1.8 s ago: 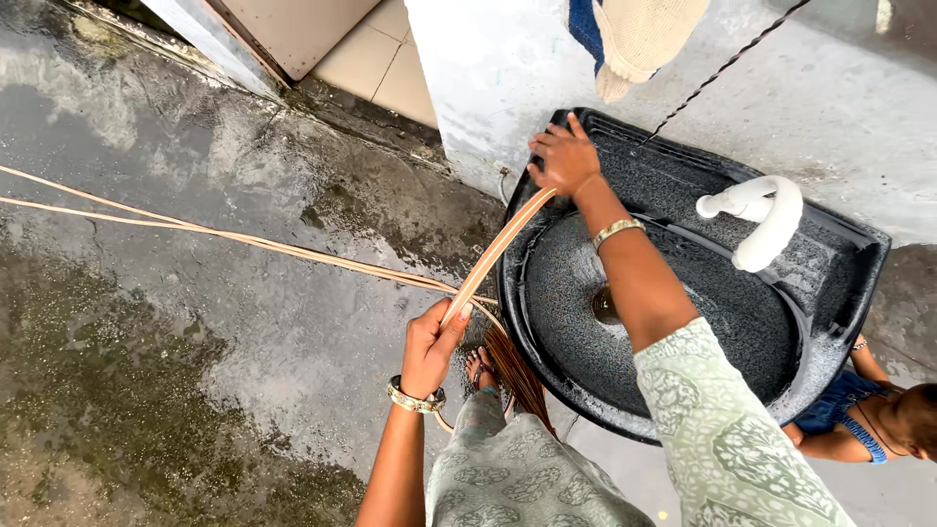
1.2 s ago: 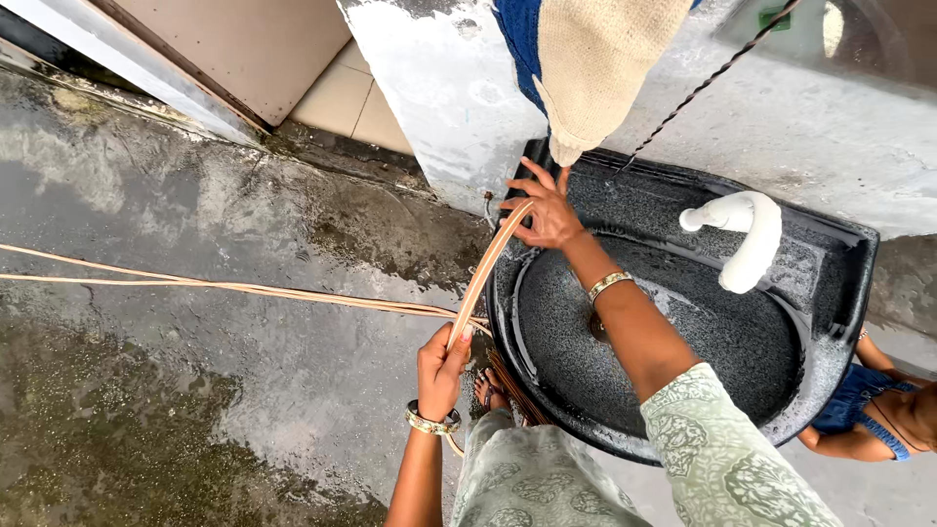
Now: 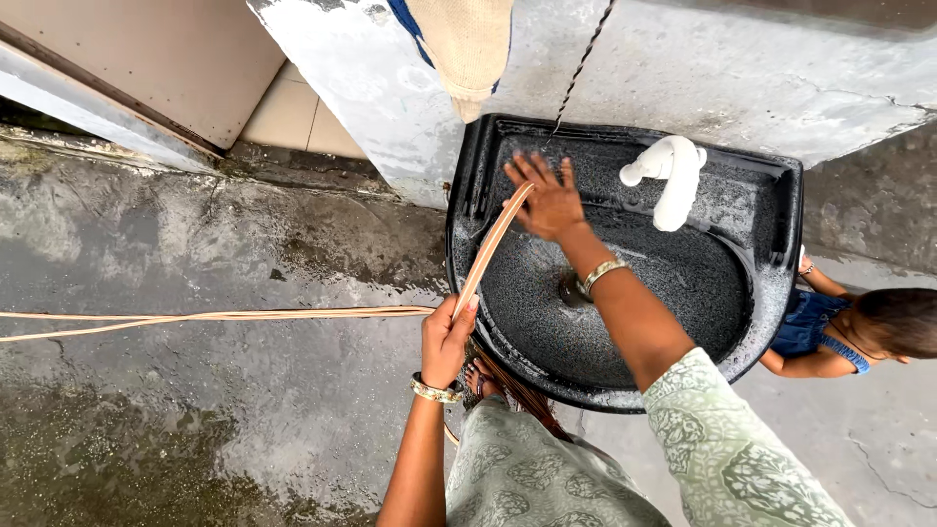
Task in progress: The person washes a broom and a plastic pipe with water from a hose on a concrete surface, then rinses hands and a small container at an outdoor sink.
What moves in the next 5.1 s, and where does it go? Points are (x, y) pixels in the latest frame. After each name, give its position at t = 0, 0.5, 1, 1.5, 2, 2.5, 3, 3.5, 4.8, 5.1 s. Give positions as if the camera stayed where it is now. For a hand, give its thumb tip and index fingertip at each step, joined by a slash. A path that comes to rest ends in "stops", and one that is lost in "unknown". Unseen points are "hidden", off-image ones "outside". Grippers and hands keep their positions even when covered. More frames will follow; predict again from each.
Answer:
orange striped hose: (485, 252) (516, 254) (418, 239) (441, 241) (477, 237) (414, 277) (460, 355) (518, 388) (518, 332) (512, 330)
dark pump soap bottle: (572, 290) (572, 290) (572, 290) (572, 290) (572, 290) (572, 290) (572, 290) (572, 290) (561, 268) (560, 267)
left hand: (472, 305)/(473, 319) (493, 306)/(489, 321) (410, 298)/(418, 304) (427, 295)/(432, 307) (459, 288)/(464, 298) (394, 342)/(397, 359) (440, 411)/(437, 428) (490, 444)/(480, 460) (504, 378)/(501, 389) (498, 377)/(495, 392)
right hand: (509, 205)/(511, 166) (528, 172)/(531, 146) (477, 157)/(525, 138) (480, 186)/(513, 150) (462, 227)/(463, 195) (456, 217)/(453, 198) (486, 366)/(485, 307) (593, 320)/(621, 274) (559, 254)/(573, 248) (552, 273)/(572, 242)

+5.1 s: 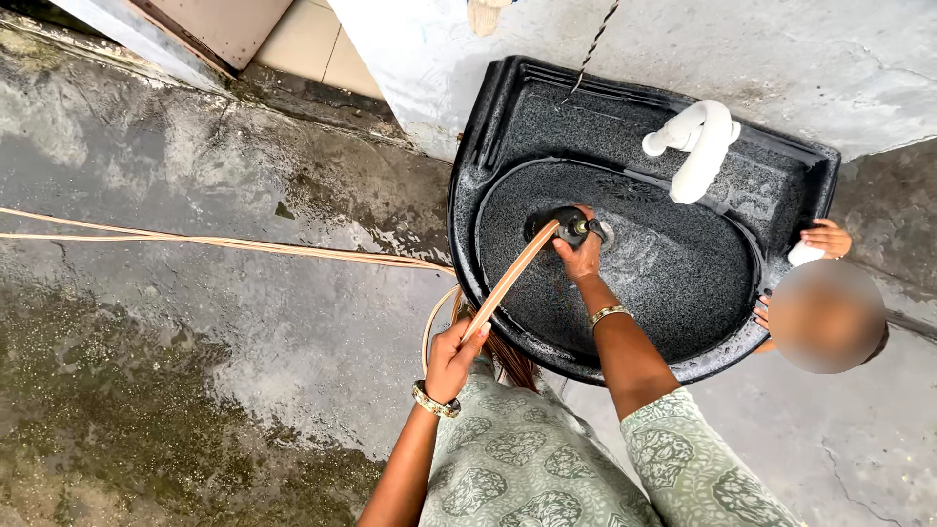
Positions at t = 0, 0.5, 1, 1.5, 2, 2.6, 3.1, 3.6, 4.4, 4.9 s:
orange striped hose: (505, 284) (498, 281) (465, 257) (440, 258) (468, 278) (484, 285) (393, 244) (355, 282) (401, 343) (355, 364)
dark pump soap bottle: (565, 227) (553, 211) (536, 110) (546, 116) stops
small white soap piece: (598, 237) (598, 237) (598, 237) (584, 227) (576, 236) (590, 273) (544, 265) (518, 297) (504, 332) (470, 379)
left hand: (484, 329)/(479, 344) (472, 331)/(469, 346) (444, 323)/(445, 338) (422, 328)/(426, 343) (447, 336)/(442, 354) (458, 334)/(454, 342) (383, 311)/(391, 326) (359, 327)/(368, 343) (418, 393)/(429, 401) (374, 414)/(387, 430)
right hand: (556, 235)/(582, 206) (524, 228)/(567, 204) (520, 161)/(560, 121) (584, 232)/(594, 212) (568, 235)/(568, 220) (576, 278)/(574, 266) (531, 266)/(533, 250) (519, 276)/(528, 258) (499, 293)/(506, 278) (469, 369)/(475, 357)

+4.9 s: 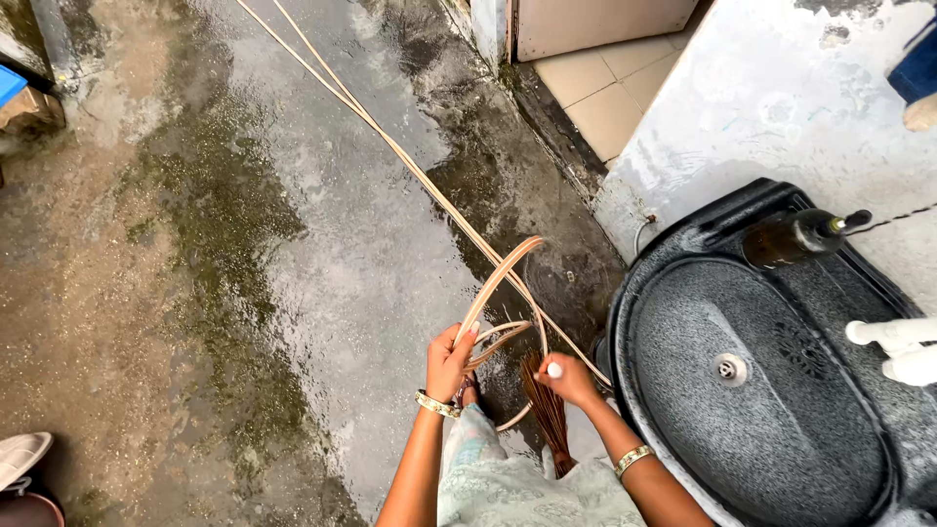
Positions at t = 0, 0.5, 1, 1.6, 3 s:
orange striped hose: (490, 285) (425, 254) (417, 241) (420, 221) (466, 115)
brown stick broom: (549, 414) (524, 379) (516, 371) (511, 293) (596, 162)
left hand: (472, 330)/(468, 350) (406, 290)/(398, 312) (398, 276)/(388, 297) (401, 256)/(396, 276) (429, 94)/(421, 113)
right hand: (533, 373)/(544, 369) (506, 432)/(522, 420) (502, 415)/(526, 412) (562, 314)/(565, 300) (527, 117)/(523, 122)

